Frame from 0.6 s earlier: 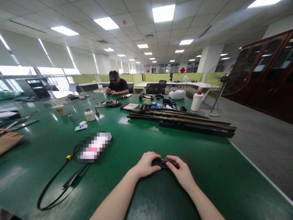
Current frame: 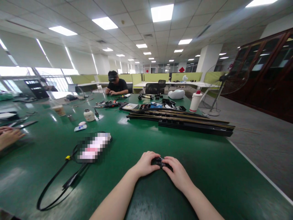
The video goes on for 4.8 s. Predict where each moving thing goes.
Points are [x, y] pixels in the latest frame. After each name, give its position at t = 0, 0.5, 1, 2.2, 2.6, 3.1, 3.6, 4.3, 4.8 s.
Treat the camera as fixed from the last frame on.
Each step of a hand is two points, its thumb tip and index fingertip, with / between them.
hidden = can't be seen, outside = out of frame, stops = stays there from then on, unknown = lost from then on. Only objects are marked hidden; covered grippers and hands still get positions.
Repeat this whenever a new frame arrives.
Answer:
right hand: [164, 166]/[161, 162] [164, 166]/[160, 162] [164, 166]/[160, 162] [164, 165]/[160, 162] [164, 167]/[161, 162] [172, 155]/[170, 152] [174, 154]/[172, 153] [165, 162]/[163, 157] [164, 166]/[161, 162]

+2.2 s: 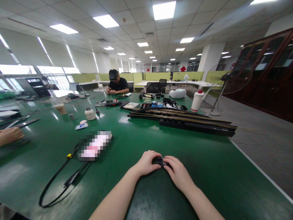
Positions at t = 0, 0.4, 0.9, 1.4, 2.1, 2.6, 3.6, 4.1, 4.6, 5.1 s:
small gray scroll wheel: [163, 159] [163, 159] [165, 160] [165, 160] [164, 159] [163, 160] [179, 150] [184, 149] [186, 149] [179, 151]
right hand: [165, 165]/[162, 161] [166, 167]/[162, 162] [174, 155]/[171, 152] [175, 154]/[173, 153] [167, 162]/[164, 157] [165, 166]/[163, 161] [179, 152]/[180, 150] [187, 150]/[186, 148] [188, 150]/[187, 148] [181, 152]/[180, 148]

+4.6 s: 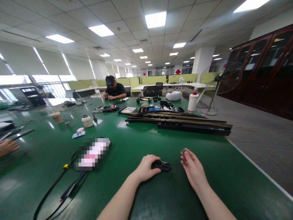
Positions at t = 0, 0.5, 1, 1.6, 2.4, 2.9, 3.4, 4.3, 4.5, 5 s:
small gray scroll wheel: [183, 152] [177, 154] [163, 163] stops
right hand: [185, 152]/[184, 150] [179, 154]/[178, 151] [165, 167]/[163, 163] [166, 172]/[162, 164] [167, 172]/[163, 161] [166, 170]/[163, 161] [166, 167]/[163, 161] [165, 169]/[162, 165] stops

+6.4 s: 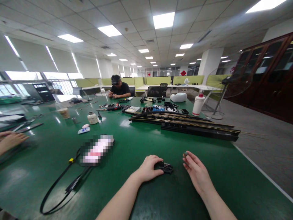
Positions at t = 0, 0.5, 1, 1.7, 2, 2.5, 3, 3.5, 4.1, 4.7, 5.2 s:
small gray scroll wheel: [185, 155] [185, 156] [178, 158] [165, 164] stops
right hand: [187, 156]/[186, 152] [188, 156]/[186, 153] [177, 160]/[178, 156] [166, 172]/[164, 168] [167, 173]/[164, 169] [170, 173]/[168, 160] [176, 162]/[174, 158] [176, 162]/[174, 159] [171, 165]/[169, 162] [169, 172]/[166, 167] [169, 170]/[168, 166]

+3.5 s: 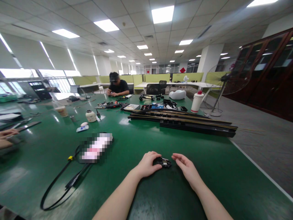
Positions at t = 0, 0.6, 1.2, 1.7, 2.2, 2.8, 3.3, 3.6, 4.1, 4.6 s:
small gray scroll wheel: [166, 161] [166, 161] [165, 160] [165, 161] [172, 156] [178, 153] [180, 152] [180, 152] [180, 153] [167, 159]
right hand: [174, 158]/[172, 155] [170, 161]/[168, 158] [167, 167]/[164, 162] [168, 165]/[166, 162] [173, 159]/[172, 155] [179, 154]/[179, 151] [182, 153]/[181, 149] [182, 153]/[182, 150] [181, 153]/[181, 150] [170, 161]/[169, 156]

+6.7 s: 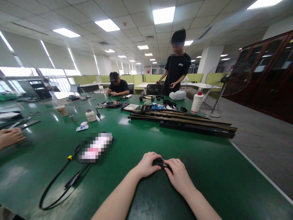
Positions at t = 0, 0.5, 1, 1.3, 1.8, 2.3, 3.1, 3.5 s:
right hand: [167, 167]/[163, 164] [167, 167]/[163, 164] [166, 165]/[164, 164] [166, 166]/[164, 163] [174, 157]/[170, 156] stops

